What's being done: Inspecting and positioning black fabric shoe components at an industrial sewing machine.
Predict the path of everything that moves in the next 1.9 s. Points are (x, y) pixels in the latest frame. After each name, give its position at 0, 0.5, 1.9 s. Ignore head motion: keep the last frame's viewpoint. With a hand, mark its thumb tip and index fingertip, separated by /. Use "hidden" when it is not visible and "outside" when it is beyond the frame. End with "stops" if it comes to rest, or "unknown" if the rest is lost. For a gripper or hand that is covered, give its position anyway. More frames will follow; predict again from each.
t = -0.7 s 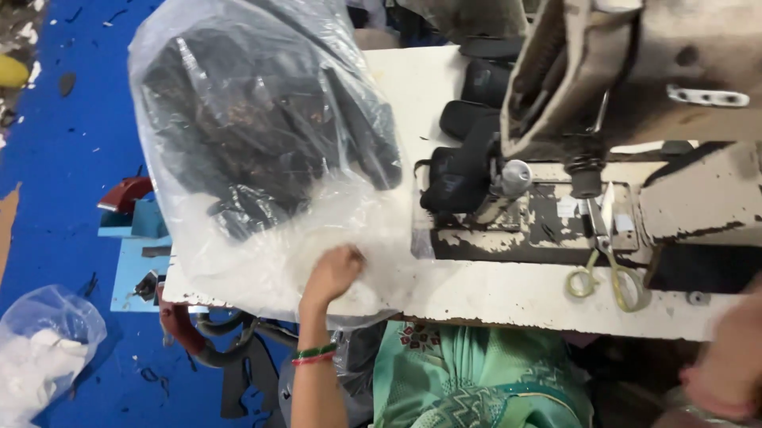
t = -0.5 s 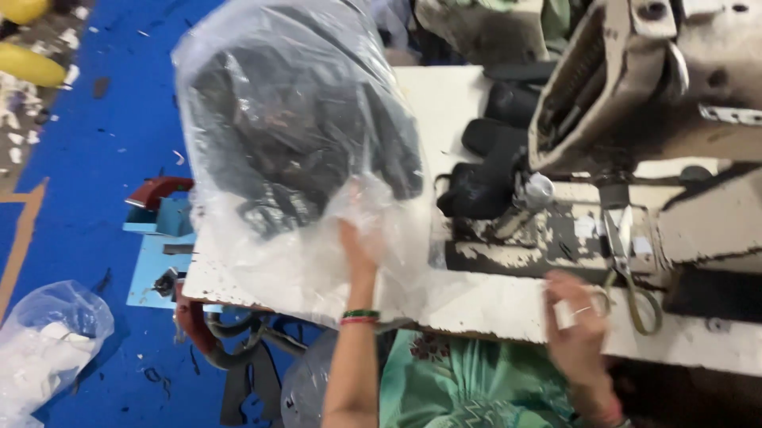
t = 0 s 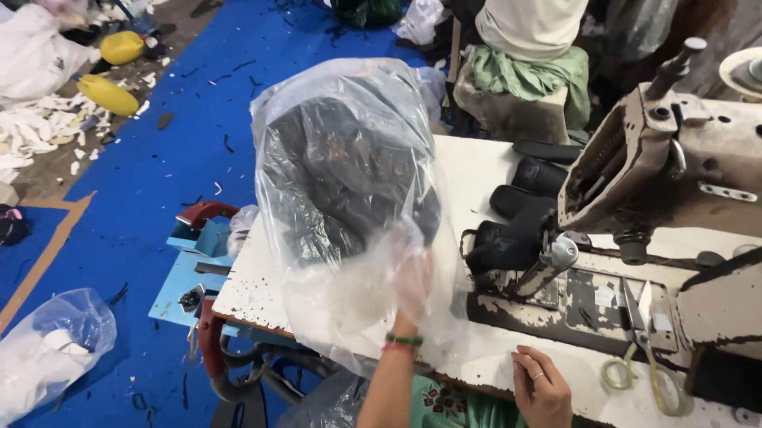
clear plastic bag of black shoe parts: (354, 202) (344, 217) (344, 217)
black fabric shoe piece: hidden (322, 312) (542, 394)
left hand: (425, 249)/(406, 225) (324, 319)/(315, 289) (573, 387)/(551, 350)
right hand: (519, 363)/(517, 354) (516, 370)/(511, 361) (581, 415)/(580, 401)

